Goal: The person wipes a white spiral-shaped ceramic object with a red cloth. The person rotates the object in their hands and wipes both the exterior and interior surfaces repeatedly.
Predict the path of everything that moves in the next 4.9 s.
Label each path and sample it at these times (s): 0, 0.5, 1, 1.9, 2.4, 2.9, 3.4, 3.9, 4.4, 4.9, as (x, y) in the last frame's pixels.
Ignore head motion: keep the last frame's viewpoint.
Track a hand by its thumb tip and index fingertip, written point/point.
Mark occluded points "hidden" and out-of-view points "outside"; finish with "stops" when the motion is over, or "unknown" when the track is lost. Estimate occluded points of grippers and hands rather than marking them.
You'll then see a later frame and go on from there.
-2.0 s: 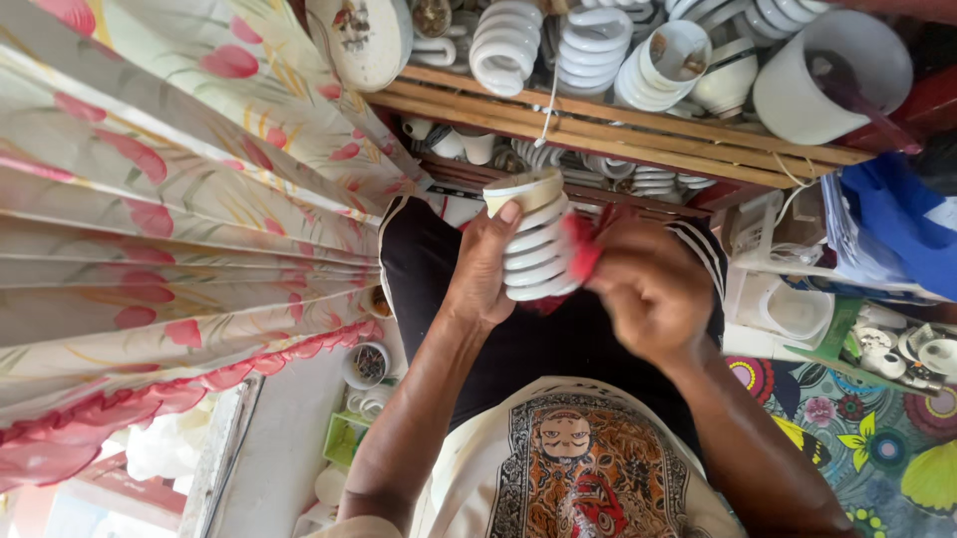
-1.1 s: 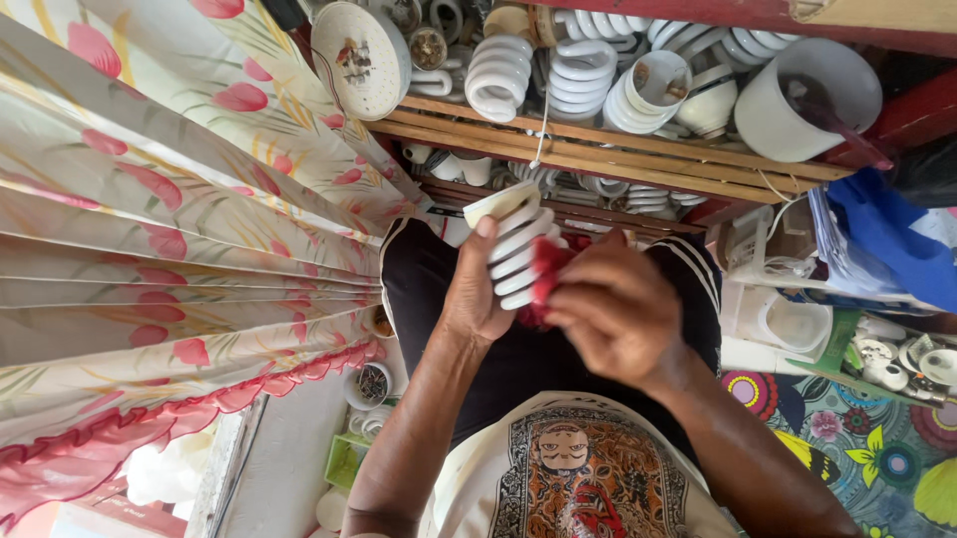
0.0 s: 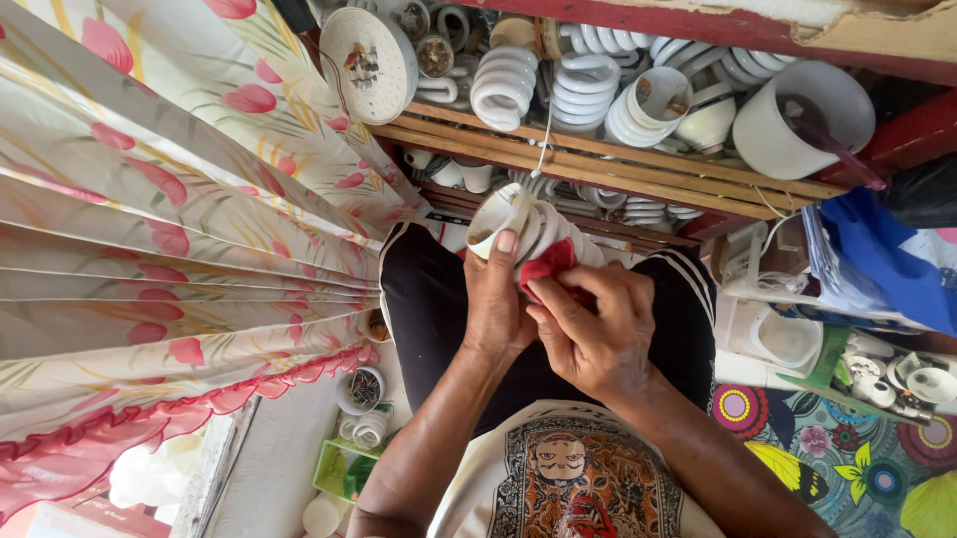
white spiral light bulb: (523, 233) (536, 253) (500, 227) (522, 244) (517, 244) (530, 258) (520, 247) (525, 255) (517, 250) (515, 250)
red cloth: (547, 266) (575, 279) (540, 241) (584, 290) (578, 276) (582, 304) (557, 287) (563, 298) (567, 288) (571, 287)
left hand: (519, 224)/(515, 211) (566, 273)/(511, 207) (539, 234)/(495, 188) (538, 242)/(490, 197) (502, 230)/(485, 200) (571, 280)/(518, 212) (557, 262)/(508, 207) (578, 278)/(513, 213) (537, 260)/(491, 213) (534, 257)/(491, 216)
right hand: (533, 304)/(530, 279) (584, 211)/(549, 192) (534, 273)/(539, 217) (567, 196)/(539, 207) (614, 213)/(590, 205) (548, 206)/(522, 207) (567, 208)/(542, 191) (557, 199)/(522, 199) (571, 206)/(540, 227) (566, 215)/(532, 230)

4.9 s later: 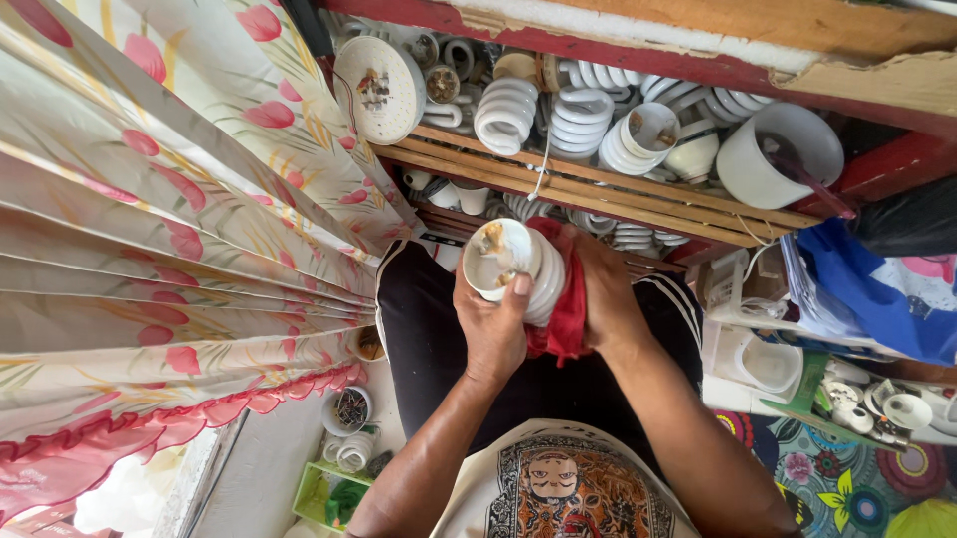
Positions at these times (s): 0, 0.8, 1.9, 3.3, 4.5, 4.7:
white spiral light bulb: (516, 267) (496, 237) (515, 255) (521, 259) (508, 247) (511, 258)
red cloth: (568, 303) (529, 311) (559, 297) (558, 293) (541, 300) (553, 290)
left hand: (534, 274)/(493, 235) (436, 200)/(487, 215) (501, 240)/(505, 219) (536, 268)/(509, 225) (501, 226)/(499, 227) (494, 226)/(499, 231)
right hand: (565, 235)/(532, 249) (538, 267)/(545, 231) (538, 203)/(519, 222) (571, 233)/(555, 211) (556, 256)/(556, 224) (558, 238)/(548, 221)

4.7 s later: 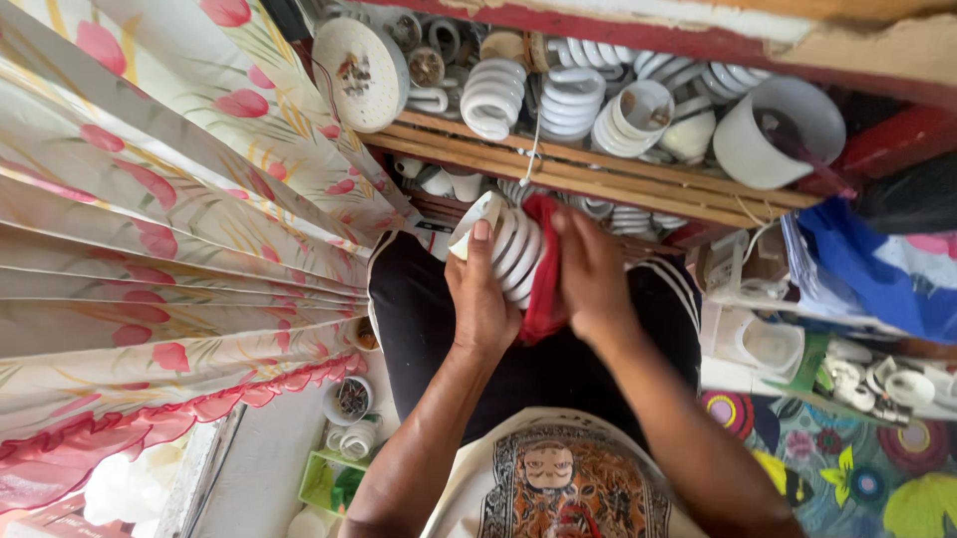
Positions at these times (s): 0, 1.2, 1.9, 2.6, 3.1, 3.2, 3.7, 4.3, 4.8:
white spiral light bulb: (501, 247) (485, 222) (477, 228) (488, 228) (482, 225) (508, 238) (503, 227) (503, 236) (488, 221)
red cloth: (544, 278) (516, 288) (517, 279) (528, 268) (524, 275) (553, 268) (540, 268) (547, 270) (517, 288)
left hand: (482, 214)/(489, 218) (534, 221)/(479, 205) (511, 223)/(473, 205) (494, 204)/(471, 199) (486, 200)/(478, 205) (517, 210)/(495, 204) (498, 205)/(482, 196) (486, 210)/(487, 201) (518, 204)/(497, 202)
right hand: (547, 225)/(538, 207) (526, 246)/(521, 209) (524, 235)/(520, 208) (541, 212)/(527, 205) (531, 250)/(535, 224) (561, 233)/(559, 209) (562, 201)/(549, 212) (549, 220)/(539, 218) (532, 247)/(526, 209)

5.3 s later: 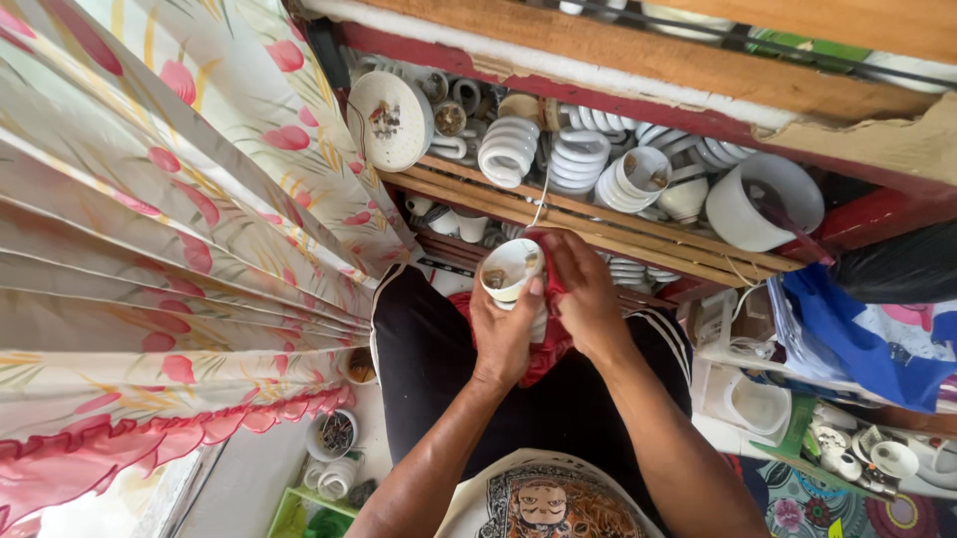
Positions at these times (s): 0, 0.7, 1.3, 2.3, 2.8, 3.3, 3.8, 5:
white spiral light bulb: (516, 281) (513, 280) (493, 272) (495, 264) (508, 272) (515, 274) (517, 275) (499, 266)
red cloth: (552, 321) (550, 321) (529, 321) (542, 329) (551, 306) (560, 309) (552, 326) (526, 330)
left hand: (554, 275)/(516, 254) (550, 274)/(509, 253) (534, 271)/(494, 254) (516, 252)/(479, 242) (527, 256)/(493, 244) stops
right hand: (541, 237)/(524, 225) (536, 262)/(529, 239) (528, 293)/(528, 257) (535, 307)/(538, 266) (562, 258)/(547, 247) (560, 254)/(537, 240) (557, 248)/(536, 252) (526, 294)/(530, 251)

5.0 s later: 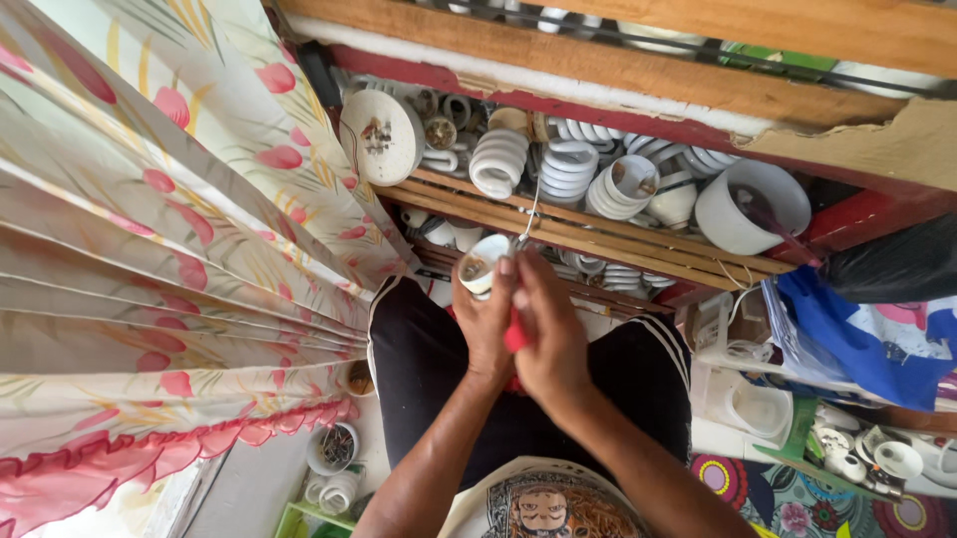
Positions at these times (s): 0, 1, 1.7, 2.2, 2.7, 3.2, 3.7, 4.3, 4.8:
white spiral light bulb: (489, 269) (505, 282) (499, 277) (493, 268) (516, 292) (513, 276) (508, 285) (493, 273) (511, 285)
red cloth: (516, 332) (541, 319) (535, 329) (514, 331) (555, 328) (544, 328) (544, 329) (523, 326) (544, 337)
left hand: (516, 263)/(488, 252) (534, 274)/(503, 258) (508, 260)/(488, 254) (505, 248)/(488, 244) (522, 274)/(500, 263) (503, 256)/(496, 248) (510, 259)/(502, 258) (524, 267)/(493, 256) (553, 279)/(515, 261)
right hand: (516, 297)/(518, 253) (541, 256)/(523, 241) (536, 252)/(515, 253) (531, 304)/(529, 269) (554, 290)/(544, 263) (569, 255)/(547, 244) (550, 256)/(530, 256) (539, 299)/(531, 266) (546, 244)/(526, 245)

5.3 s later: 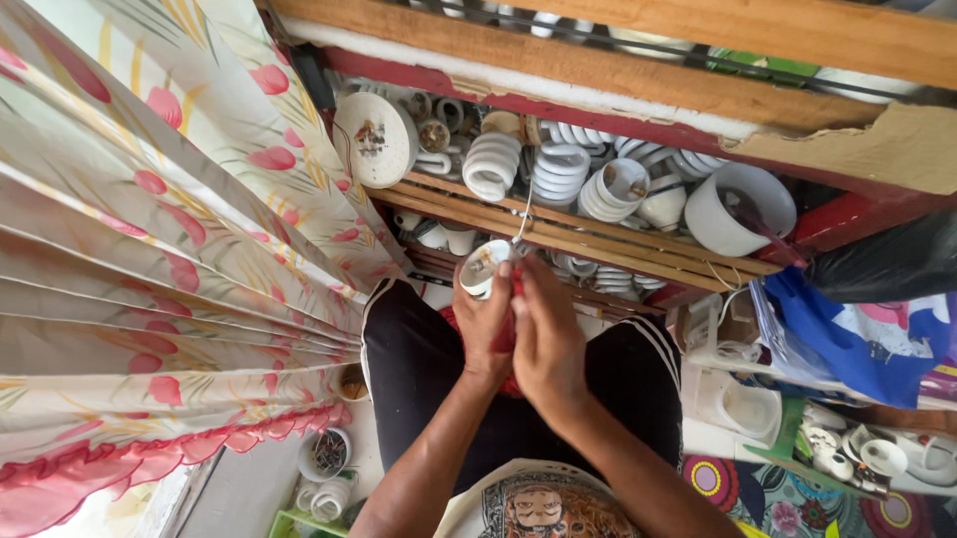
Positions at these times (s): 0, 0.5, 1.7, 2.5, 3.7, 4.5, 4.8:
white spiral light bulb: (487, 272) (496, 280) (497, 283) (490, 269) (511, 287) (498, 280) (504, 290)
red cloth: (508, 332) (526, 329) (531, 330) (527, 328) (543, 329) (530, 333) (540, 338)
left hand: (517, 265)/(491, 256) (513, 270)/(487, 260) (503, 263)/(484, 258) (493, 255)/(473, 247) (543, 285)/(504, 260) (531, 275)/(493, 261) (544, 289)/(502, 271)
right hand: (518, 295)/(516, 265) (552, 269)/(535, 265) (547, 256)/(531, 264) (540, 292)/(525, 276) (554, 249)/(535, 260) stops

